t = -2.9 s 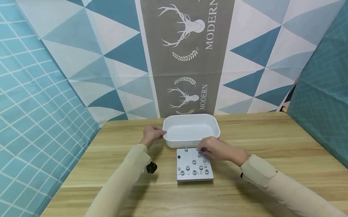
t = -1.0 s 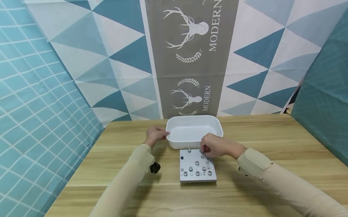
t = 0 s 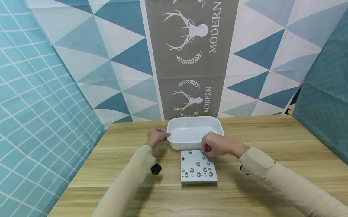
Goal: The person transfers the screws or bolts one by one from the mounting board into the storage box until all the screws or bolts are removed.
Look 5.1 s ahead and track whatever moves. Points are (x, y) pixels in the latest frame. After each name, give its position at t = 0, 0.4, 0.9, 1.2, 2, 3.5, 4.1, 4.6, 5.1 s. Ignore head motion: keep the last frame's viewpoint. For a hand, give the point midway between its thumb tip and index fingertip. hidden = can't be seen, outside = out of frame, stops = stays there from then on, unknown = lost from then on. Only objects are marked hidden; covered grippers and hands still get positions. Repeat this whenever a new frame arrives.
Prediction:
small silver socket-head bolt: (206, 153) (206, 153) (206, 153) (206, 153) (205, 152) (203, 136) (195, 127) stops
right hand: (204, 154) (204, 153) (204, 153) (203, 154) (202, 152) (200, 135) (193, 127) stops

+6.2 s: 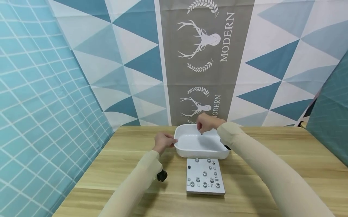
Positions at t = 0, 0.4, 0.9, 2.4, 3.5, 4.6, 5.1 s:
right hand: (198, 132) (198, 135) (198, 137) (205, 149) (214, 176) stops

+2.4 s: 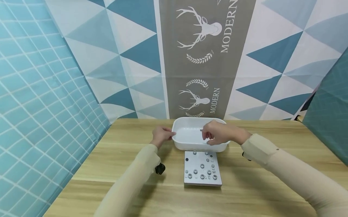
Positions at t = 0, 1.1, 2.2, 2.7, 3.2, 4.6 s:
small silver socket-head bolt: (213, 166) (213, 166) (214, 166) (213, 166) (213, 162) (206, 133)
right hand: (203, 143) (211, 170) (212, 170) (212, 168) (211, 163) (202, 132)

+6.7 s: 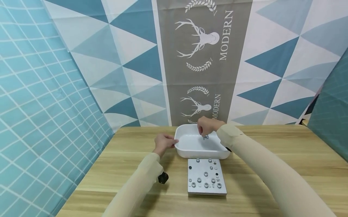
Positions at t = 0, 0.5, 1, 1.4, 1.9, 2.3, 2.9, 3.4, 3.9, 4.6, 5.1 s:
right hand: (200, 135) (201, 134) (202, 139) (202, 146) (204, 156) (205, 165) (206, 171) (207, 171) (208, 170) stops

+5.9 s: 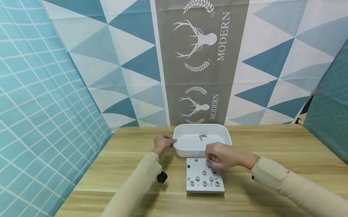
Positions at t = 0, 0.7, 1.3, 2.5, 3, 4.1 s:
tiny silver socket-head screw: (209, 161) (208, 152) (206, 141) (197, 130) (197, 133) hidden
right hand: (207, 162) (206, 151) (204, 141) (195, 129) (194, 131) (197, 140)

